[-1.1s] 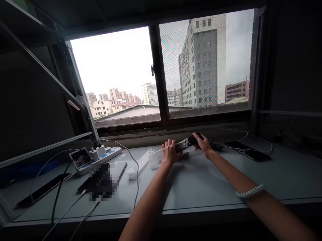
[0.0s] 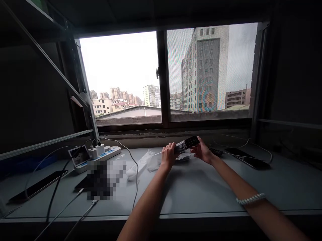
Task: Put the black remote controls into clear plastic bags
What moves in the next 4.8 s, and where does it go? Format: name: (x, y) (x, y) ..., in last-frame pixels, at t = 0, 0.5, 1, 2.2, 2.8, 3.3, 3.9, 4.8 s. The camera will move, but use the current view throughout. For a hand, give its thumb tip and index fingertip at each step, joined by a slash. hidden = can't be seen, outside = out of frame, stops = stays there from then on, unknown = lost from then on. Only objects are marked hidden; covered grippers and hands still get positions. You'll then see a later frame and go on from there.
clear plastic bag: (159, 159) (161, 158) (162, 157) (160, 160) (163, 160) (162, 161) (161, 160) (165, 150)
left hand: (178, 154)/(176, 148) (178, 155)/(175, 148) (176, 154)/(174, 149) (179, 156)/(179, 149) (181, 156)/(181, 148) (181, 157)/(181, 149) (178, 155)/(180, 148) (169, 151)/(170, 146)
right hand: (197, 136)/(191, 146) (194, 138)/(194, 142) (199, 136)/(199, 138) (188, 142)/(190, 144) (195, 139)/(196, 142) (193, 139)/(194, 141) (188, 142)/(187, 142) (191, 148)/(189, 137)

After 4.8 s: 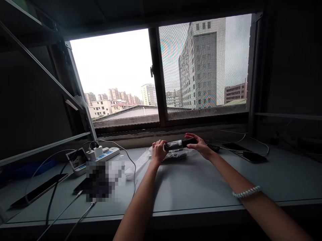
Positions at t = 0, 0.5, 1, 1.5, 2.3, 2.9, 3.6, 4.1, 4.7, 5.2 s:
black remote control: (181, 143) (180, 144) (180, 147) (182, 145) (188, 144) (188, 142) (180, 143) (170, 148) (167, 152) (167, 155)
clear plastic bag: (162, 149) (161, 149) (162, 154) (164, 156) (171, 151) (175, 146) (165, 151) (166, 150) (170, 152) (171, 153)
left hand: (166, 149)/(167, 144) (169, 151)/(170, 146) (178, 151)/(174, 151) (182, 148)/(177, 152) (175, 153)/(174, 142) (167, 147)/(168, 132) (180, 150)/(175, 143) (181, 149)/(176, 141) (188, 153)/(187, 144) (186, 150)/(185, 144)
right hand: (188, 146)/(186, 135) (185, 147)/(183, 136) (183, 141)/(182, 140) (186, 137)/(184, 138) (200, 135)/(201, 137) (204, 137)/(203, 138) (193, 136)/(186, 137) unknown

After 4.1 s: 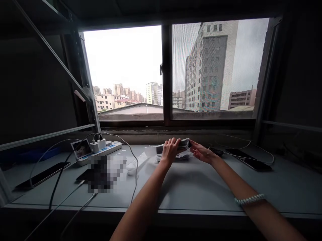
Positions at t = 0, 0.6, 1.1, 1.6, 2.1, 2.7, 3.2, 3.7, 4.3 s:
black remote control: (173, 147) (170, 151) (170, 153) (176, 166) (177, 165) (176, 165) (177, 164) (176, 162) (175, 161)
clear plastic bag: (169, 149) (173, 151) (174, 152) (179, 164) (180, 165) (180, 164) (181, 164) (180, 162) (178, 161)
left hand: (184, 149)/(180, 141) (192, 154)/(191, 145) (189, 151)/(189, 144) (200, 163)/(198, 165) (206, 165)/(198, 161) (192, 154)/(183, 147) (193, 156)/(180, 151) (190, 155)/(180, 152) (182, 151)/(174, 145)

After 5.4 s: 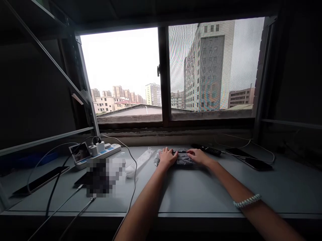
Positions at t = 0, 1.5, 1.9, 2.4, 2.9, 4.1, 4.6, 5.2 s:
black remote control: (207, 149) (207, 149) (207, 149) (207, 149) (207, 149) (206, 148) (203, 148) (198, 139)
clear plastic bag: (140, 163) (140, 163) (140, 163) (140, 163) (140, 163) (138, 164) (143, 156) (157, 155)
left hand: (178, 151)/(174, 151) (175, 151)/(165, 151) (174, 151)/(167, 152) (175, 151)/(169, 152) (174, 151)/(168, 152) (151, 154)/(150, 152) (155, 145)/(154, 138) (167, 150)/(171, 152)
right hand: (187, 154)/(186, 154) (188, 154)/(185, 154) (188, 154)/(186, 154) (182, 160)/(183, 151) (182, 163)/(182, 154) (208, 152)/(205, 150) (206, 154)/(203, 146) (197, 141)/(194, 138)

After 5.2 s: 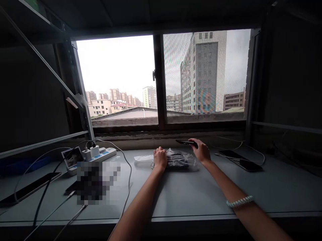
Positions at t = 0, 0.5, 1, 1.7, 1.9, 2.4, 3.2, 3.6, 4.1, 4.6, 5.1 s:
black remote control: (190, 143) (184, 140) (182, 139) (189, 137) (192, 141) (190, 145) (185, 145) (185, 145) (182, 148) (176, 151) (177, 152)
left hand: (163, 153)/(166, 155) (165, 153)/(170, 151) (169, 153)/(171, 155) (167, 149)/(169, 151) (170, 150)/(170, 150) (176, 154)/(175, 150) (169, 153)/(172, 148) (172, 156)/(172, 150) (173, 156)/(173, 152) (173, 153)/(171, 151) (174, 156)/(175, 148)
right hand: (192, 145)/(188, 141) (190, 146)/(184, 145) (190, 144)/(184, 144) (196, 137)/(201, 134) (201, 138)/(204, 135) (199, 140)/(200, 137) (192, 140)/(197, 137) (191, 140)/(196, 135) (183, 145)/(190, 140) (178, 148)/(179, 146) (177, 149)/(180, 144)

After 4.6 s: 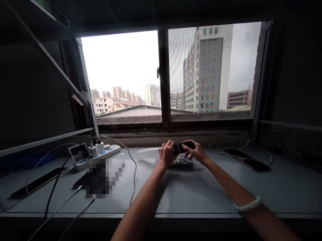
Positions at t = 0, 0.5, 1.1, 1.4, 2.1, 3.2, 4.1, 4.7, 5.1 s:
black remote control: (181, 148) (181, 149) (187, 145) (183, 148) (175, 152) (185, 146) (180, 150) (173, 152) (169, 160)
clear plastic bag: (155, 156) (157, 155) (159, 154) (160, 157) (161, 154) (173, 152) (176, 151) (175, 151) (171, 158)
left hand: (177, 151)/(175, 148) (178, 153)/(179, 146) (175, 151)/(174, 145) (176, 153)/(175, 150) (175, 152)/(175, 149) (184, 153)/(178, 147) (185, 154)/(179, 148) (184, 153)/(180, 146) (184, 155)/(182, 148)
right hand: (183, 145)/(183, 144) (182, 146)/(184, 141) (192, 140)/(193, 142) (188, 143)/(188, 143) (179, 151)/(177, 146) (193, 139)/(199, 138) (192, 142)/(195, 140) (186, 143)/(189, 138) (182, 147)/(185, 141)

